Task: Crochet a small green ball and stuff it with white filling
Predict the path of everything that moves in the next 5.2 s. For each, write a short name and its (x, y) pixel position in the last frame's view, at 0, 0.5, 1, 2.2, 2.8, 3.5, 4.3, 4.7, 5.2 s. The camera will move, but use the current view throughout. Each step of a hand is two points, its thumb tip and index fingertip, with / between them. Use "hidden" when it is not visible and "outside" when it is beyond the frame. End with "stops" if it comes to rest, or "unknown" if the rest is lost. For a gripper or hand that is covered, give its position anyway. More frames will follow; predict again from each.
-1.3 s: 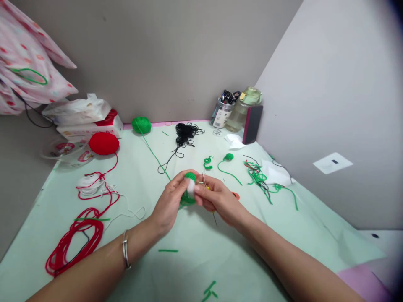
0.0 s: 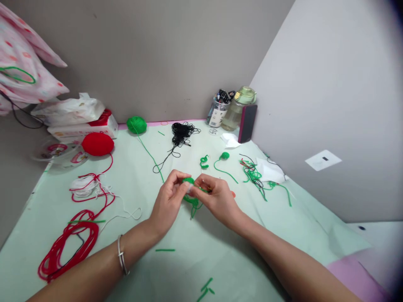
left hand: (191, 181)/(191, 181) (194, 184)/(191, 185) (195, 183)/(193, 182) (191, 185)/(185, 189) (192, 183)/(189, 189) stops
right hand: (189, 187)/(200, 196) (195, 193)/(198, 201) (193, 185)/(202, 193) (208, 167)/(203, 181) (192, 187)/(204, 196) (194, 191)/(196, 203) (195, 195)/(195, 204) (194, 192)/(204, 199) (194, 192)/(198, 203)

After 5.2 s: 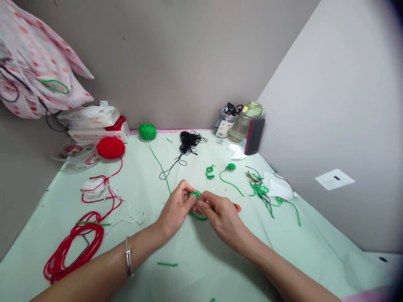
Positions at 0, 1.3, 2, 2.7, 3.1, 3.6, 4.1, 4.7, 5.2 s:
small green crocheted ball: (195, 195) (184, 183) (196, 195) (197, 193) (192, 190) stops
yellow-handled crochet hook: hidden hidden (212, 196) (213, 197) (213, 197) (209, 216) (214, 216) (219, 207) (219, 213)
left hand: (203, 195)/(194, 196) (190, 182)/(191, 178) (204, 199)/(202, 194) (202, 194)/(204, 192) (196, 190)/(197, 194) (194, 189)/(197, 191) (193, 190)/(197, 187) (192, 191)/(198, 186) (195, 191)/(199, 194)
right hand: (200, 203)/(203, 214) (222, 180)/(209, 177) (198, 195)/(201, 194) (200, 194)/(202, 194) (203, 188)/(196, 199) (197, 195)/(191, 207) (200, 198)/(194, 207) (203, 195)/(202, 202) (200, 203)/(201, 215)

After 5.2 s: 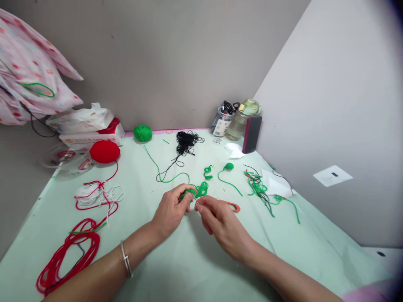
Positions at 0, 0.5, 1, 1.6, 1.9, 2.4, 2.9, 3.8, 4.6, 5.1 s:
small green crocheted ball: (189, 194) (189, 192) (191, 193) (186, 187) (186, 186) (188, 189) (189, 192) (182, 181) (194, 192) (196, 196)
yellow-handled crochet hook: (219, 217) (220, 224) (226, 218) (218, 220) (220, 215) (220, 210) (219, 219) (207, 231) stops
tuft of white filling: (193, 203) hidden hidden hidden hidden (194, 192) hidden hidden (195, 195) hidden
left hand: (193, 193)/(197, 196) (189, 194)/(195, 190) (191, 193)/(195, 189) (189, 187)/(192, 182) (189, 187)/(191, 181) (192, 189)/(192, 186) (194, 191)/(192, 193) (185, 180)/(182, 178) (197, 194)/(196, 190) (199, 196)/(197, 195)
right hand: (198, 205)/(199, 218) (198, 206)/(195, 216) (203, 208)/(197, 218) (199, 202)/(194, 212) (201, 197)/(195, 206) (201, 195)/(198, 204) (199, 198)/(197, 208) (200, 218)/(197, 221) (203, 192)/(205, 193) (200, 200)/(209, 212)

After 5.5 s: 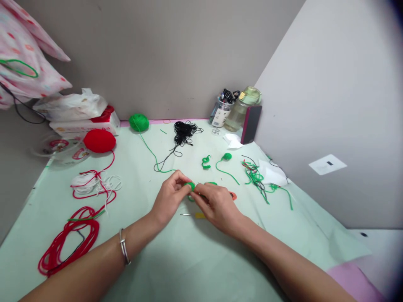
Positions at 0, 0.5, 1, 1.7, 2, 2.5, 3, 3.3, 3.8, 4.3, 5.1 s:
small green crocheted ball: (191, 187) (195, 183) (194, 185) (193, 189) (195, 185) (191, 190) (195, 188) (200, 192) (189, 180) stops
loose green working yarn: (194, 198) (194, 198) (194, 198) (194, 198) (194, 198) (194, 198) (194, 198) (205, 197) (210, 187) (209, 190) (212, 190)
left hand: (193, 186)/(189, 186) (196, 184)/(193, 184) (197, 185)/(193, 186) (194, 189)/(189, 189) (198, 185)/(193, 187) (196, 189)/(189, 187) (198, 191)/(199, 190) (200, 199)/(203, 197) (192, 180)/(193, 179) stops
right hand: (195, 193)/(199, 204) (195, 187)/(208, 198) (195, 188)/(207, 198) (195, 195)/(201, 202) (196, 187)/(203, 197) (196, 197)/(199, 204) (197, 188)/(204, 195) (205, 187)/(211, 195) (226, 173)/(219, 182) (262, 143)/(256, 146) (262, 145)/(261, 143)

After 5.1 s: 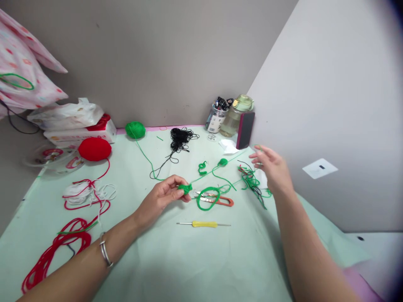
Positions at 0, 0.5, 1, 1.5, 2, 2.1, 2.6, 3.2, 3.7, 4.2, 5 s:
small green crocheted ball: (184, 190) (177, 172) (178, 201) (180, 204) (185, 212) (185, 214) (182, 212) (172, 204) (199, 226) (208, 229) (200, 206)
yellow-handled crochet hook: (204, 224) (201, 233) (227, 186) (217, 182) (206, 191) (208, 197) (202, 216) (171, 203) hidden hidden (214, 202)
tuft of white filling: hidden hidden hidden hidden hidden hidden hidden hidden (194, 219) (203, 220) hidden
loose green working yarn: (208, 197) (208, 202) (208, 202) (208, 202) (208, 202) (208, 202) (208, 202) (208, 202) (182, 210) (183, 225) (173, 213)
left hand: (186, 189)/(186, 189) (181, 173)/(177, 172) (179, 201)/(178, 199) (180, 204)/(180, 203) (184, 212)/(185, 209) (185, 214)/(186, 210) (181, 210)/(184, 207) (180, 205)/(173, 202) (173, 211)/(186, 229) (192, 239)/(197, 215) (162, 198)/(166, 227)
right hand: (257, 151)/(256, 149) (210, 229)/(202, 236) (228, 178)/(216, 186) (226, 178)/(213, 187) (217, 178)/(205, 186) (220, 180)/(206, 189) (198, 191)/(191, 190) (177, 205)/(177, 200) (199, 206)/(200, 206) (207, 207)/(207, 206) (201, 187)/(191, 190)

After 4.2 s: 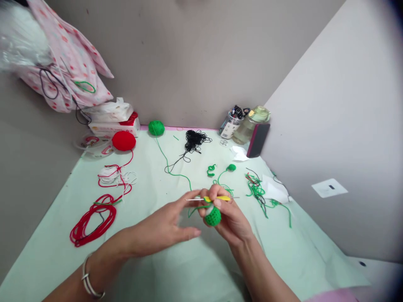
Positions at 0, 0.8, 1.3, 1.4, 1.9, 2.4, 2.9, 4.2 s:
small green crocheted ball: (213, 216) (207, 200) (189, 202) (189, 203) (189, 203) (179, 193) (180, 195) (198, 203)
yellow-handled crochet hook: (217, 199) (223, 193) (198, 201) (200, 201) (205, 200) (217, 200) (221, 206) (219, 202)
loose green working yarn: (194, 210) (187, 200) (182, 199) (184, 199) (177, 193) (170, 189) (171, 189) (170, 195)
left hand: (199, 223)/(205, 207) (178, 188)/(179, 211) (178, 200)/(167, 224) (177, 198)/(165, 223) (194, 212)/(179, 205) (178, 195)/(178, 188) (179, 195)/(179, 193) (156, 179)/(145, 204)
right hand: (214, 200)/(213, 200) (210, 184)/(202, 186) (186, 209)/(179, 196) (186, 207)/(183, 198) (186, 205)/(192, 197) (204, 192)/(196, 187) (209, 197)/(194, 194) (200, 199)/(206, 199)

